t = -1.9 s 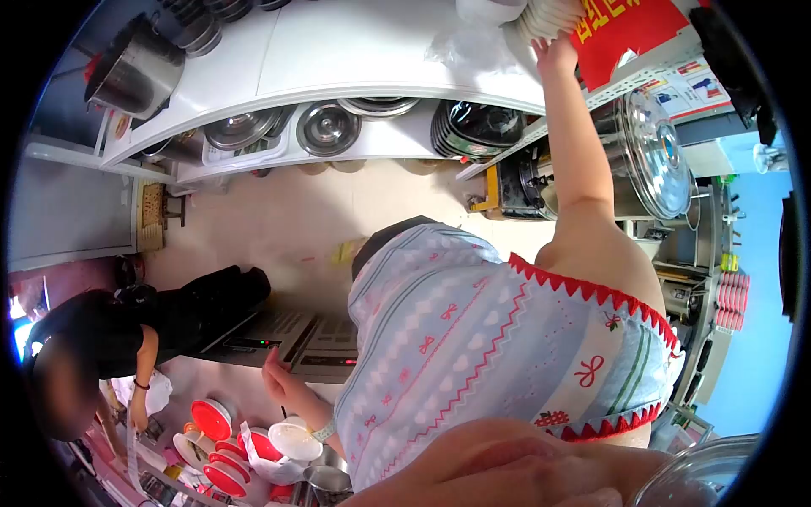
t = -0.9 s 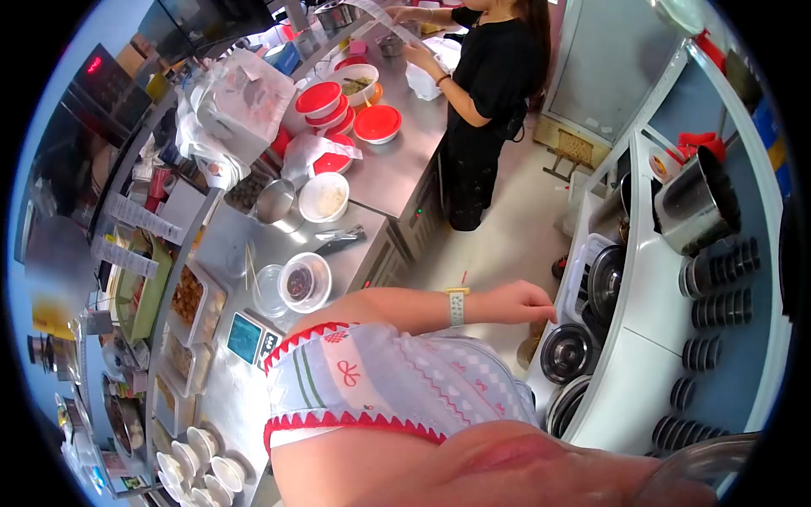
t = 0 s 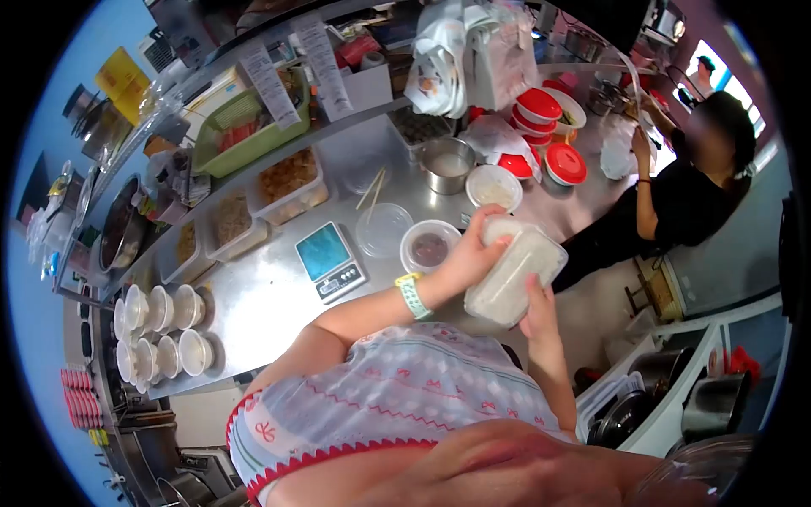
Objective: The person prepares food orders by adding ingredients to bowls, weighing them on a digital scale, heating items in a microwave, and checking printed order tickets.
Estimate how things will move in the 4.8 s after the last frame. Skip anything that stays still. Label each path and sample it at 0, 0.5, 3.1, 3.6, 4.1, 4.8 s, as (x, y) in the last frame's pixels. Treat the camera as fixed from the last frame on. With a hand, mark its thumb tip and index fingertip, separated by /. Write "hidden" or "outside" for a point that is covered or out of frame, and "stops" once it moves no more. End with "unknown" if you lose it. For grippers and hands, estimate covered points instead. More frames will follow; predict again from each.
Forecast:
white rectangular food container: (514, 273) (521, 197) hidden hidden hidden hidden
black microwave door: hidden outside outside (293, 3) (293, 3) hidden
left hand: (507, 242)/(505, 214) outside outside (366, 244)/(363, 218) (383, 303)/(377, 287) (249, 341)/(233, 325)
right hand: (529, 277)/(523, 259) (552, 197)/(522, 188) outside outside outside (416, 239)/(408, 244)

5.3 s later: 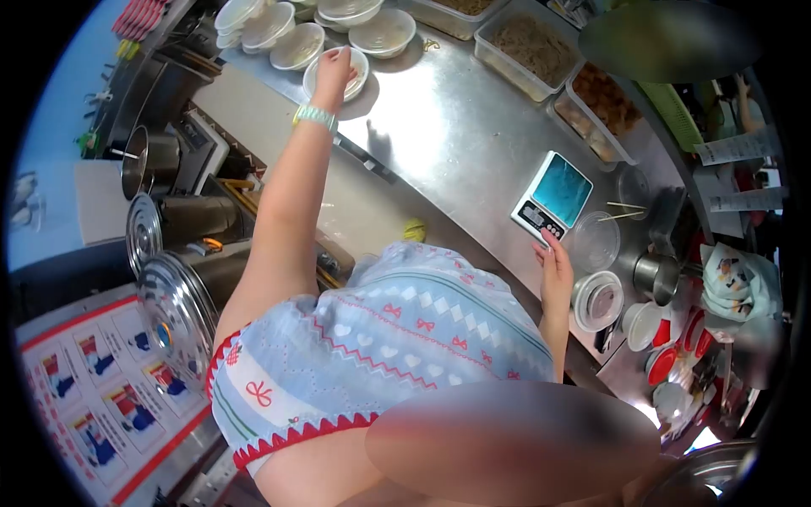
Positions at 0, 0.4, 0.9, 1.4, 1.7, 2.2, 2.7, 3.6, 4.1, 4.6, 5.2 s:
white plastic bowl of vegetables: hidden outside (417, 68) (484, 197) (493, 192) (491, 190) (492, 192) (500, 187) stops
clear round plastic lid: hidden outside (417, 67) (482, 193) (537, 150) (571, 168) stops
printed order ticket: (748, 200) (748, 200) (748, 200) (748, 200) (748, 200) (748, 200) (733, 208) (730, 208) (728, 205) (728, 226) (728, 226)
left hand: (346, 50)/(337, 49) outside (375, 70)/(381, 72) (457, 176)/(462, 181) (470, 176)/(473, 183) (470, 202)/(468, 201) (472, 215)/(460, 206) (493, 216)/(484, 202) (482, 215)/(473, 200) (470, 214)/(458, 197) (422, 213)/(414, 198)
right hand: (551, 252)/(547, 235) (560, 266)/(558, 253) (523, 215)/(524, 201) (512, 180)/(525, 170) (579, 201)/(584, 188) (621, 219)/(619, 209) (725, 224)/(724, 217) (722, 223)/(718, 215) (721, 222)/(716, 214) (665, 199)/(657, 192) (608, 116)/(606, 109)

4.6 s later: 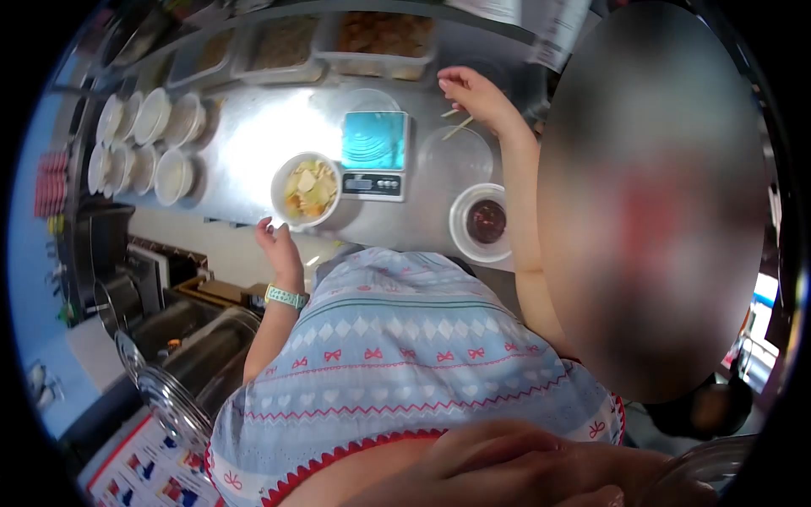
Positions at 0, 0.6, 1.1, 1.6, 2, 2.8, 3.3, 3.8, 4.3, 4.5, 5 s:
printed order ticket: (559, 30) (559, 30) (559, 30) (559, 30) (554, 23) (561, 11) (550, 19) (548, 19) (545, 16) (541, 16) (604, 21)
left hand: (282, 226)/(268, 219) (253, 248)/(244, 239) (258, 250)/(249, 241) (460, 159)/(489, 142) (563, 69)/(571, 38) (565, 78)/(571, 38) (565, 85)/(574, 48) (563, 84)/(570, 47) (560, 88)/(566, 50) (557, 90)/(563, 51) (558, 102)/(563, 69)
right hand: (442, 75)/(442, 74) (374, 43)/(373, 38) (379, 44)/(378, 39) (389, 29)/(388, 23) (409, 25)/(407, 19) (404, 31)/(399, 25) (418, 26)/(415, 25) (390, 25)/(387, 24) (342, 164)/(338, 156) (327, 192)/(324, 182) (314, 156)/(310, 148)

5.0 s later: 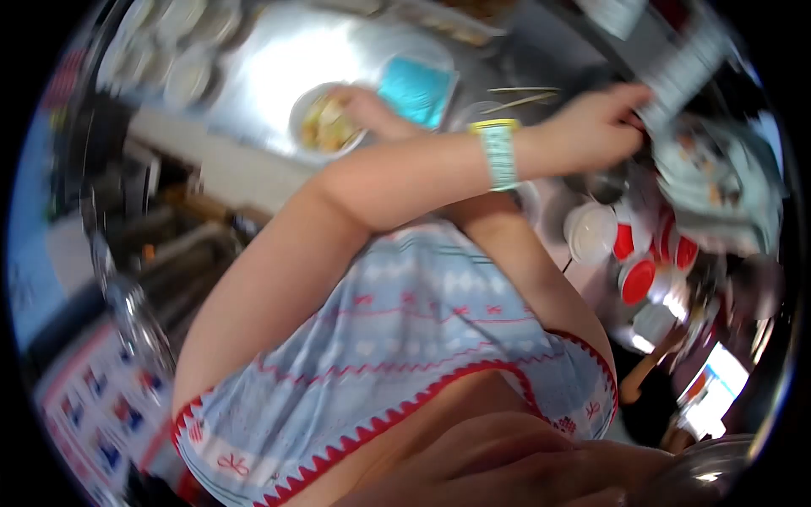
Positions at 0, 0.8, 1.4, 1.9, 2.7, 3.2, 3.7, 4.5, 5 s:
printed order ticket: (684, 74) (665, 84) (664, 78) (655, 72) (671, 37) stops
left hand: (631, 139)/(644, 108) (635, 154)/(655, 108) (630, 141)/(648, 104) (624, 128)/(641, 93) (294, 148)/(296, 130) (298, 142)/(297, 130) (289, 145)/(288, 131) stops
right hand: (342, 94)/(339, 85) (338, 102)/(332, 92) (395, 136)/(388, 120) (496, 135)/(495, 124) (602, 121)/(616, 108) (605, 127)/(613, 123) (602, 127)/(606, 125) (598, 112)/(610, 104) (596, 103)/(608, 90)

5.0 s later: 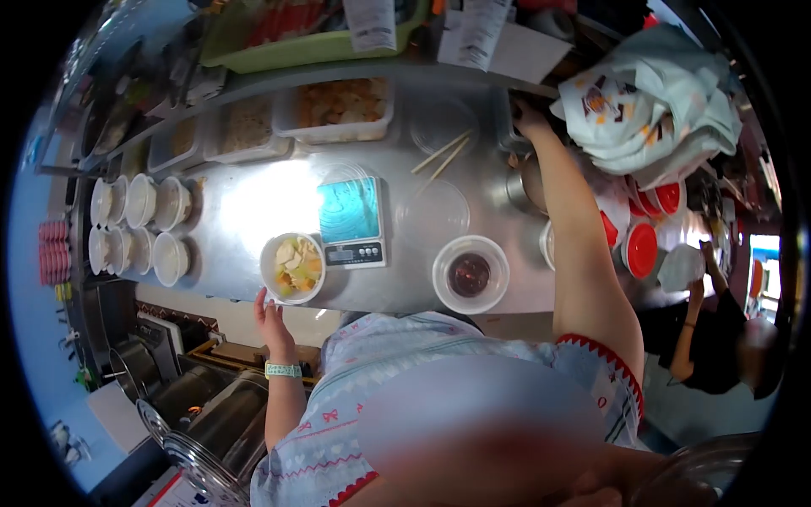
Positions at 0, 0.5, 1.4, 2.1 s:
handful of small gray food balls: hidden hidden (519, 112) (456, 203)
right hand: (509, 118)/(514, 97) (510, 116)/(518, 103) (508, 112)/(515, 102) (445, 188)/(444, 181)

